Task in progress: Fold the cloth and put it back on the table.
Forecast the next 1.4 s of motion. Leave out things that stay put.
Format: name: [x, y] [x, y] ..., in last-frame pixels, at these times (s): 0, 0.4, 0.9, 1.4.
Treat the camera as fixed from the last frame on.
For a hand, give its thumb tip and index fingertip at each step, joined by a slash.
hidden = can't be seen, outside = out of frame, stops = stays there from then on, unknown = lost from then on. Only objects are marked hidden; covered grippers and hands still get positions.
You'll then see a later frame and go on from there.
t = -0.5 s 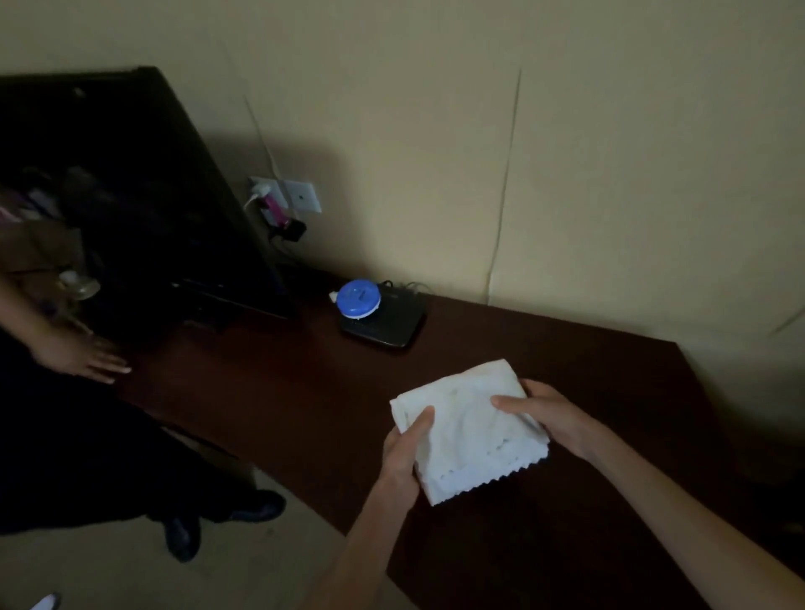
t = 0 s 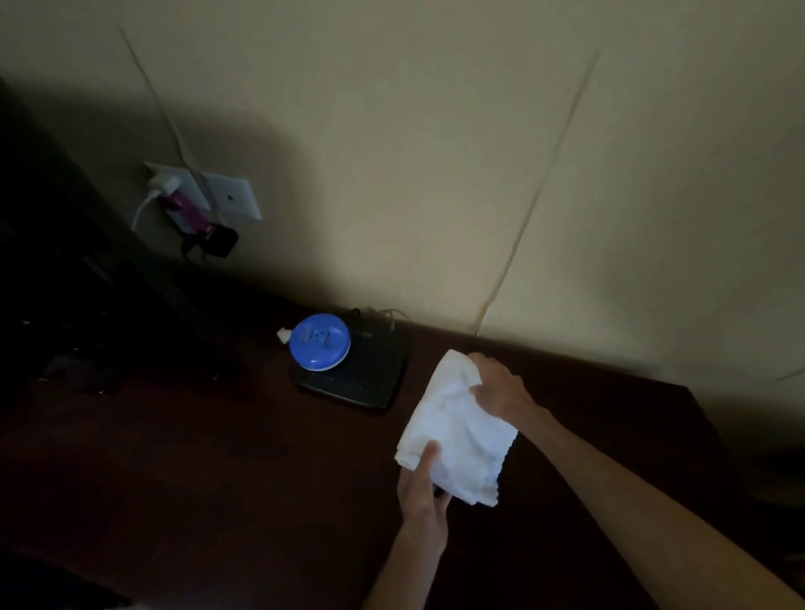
white folded cloth: [457, 429] [438, 388] [435, 383] [446, 379]
left hand: [446, 446]/[432, 441] [426, 411]/[422, 414] [413, 417]/[389, 429] [458, 397]/[459, 375]
right hand: [476, 384]/[472, 354] [442, 349]/[437, 331] [438, 350]/[440, 319] [493, 388]/[493, 365]

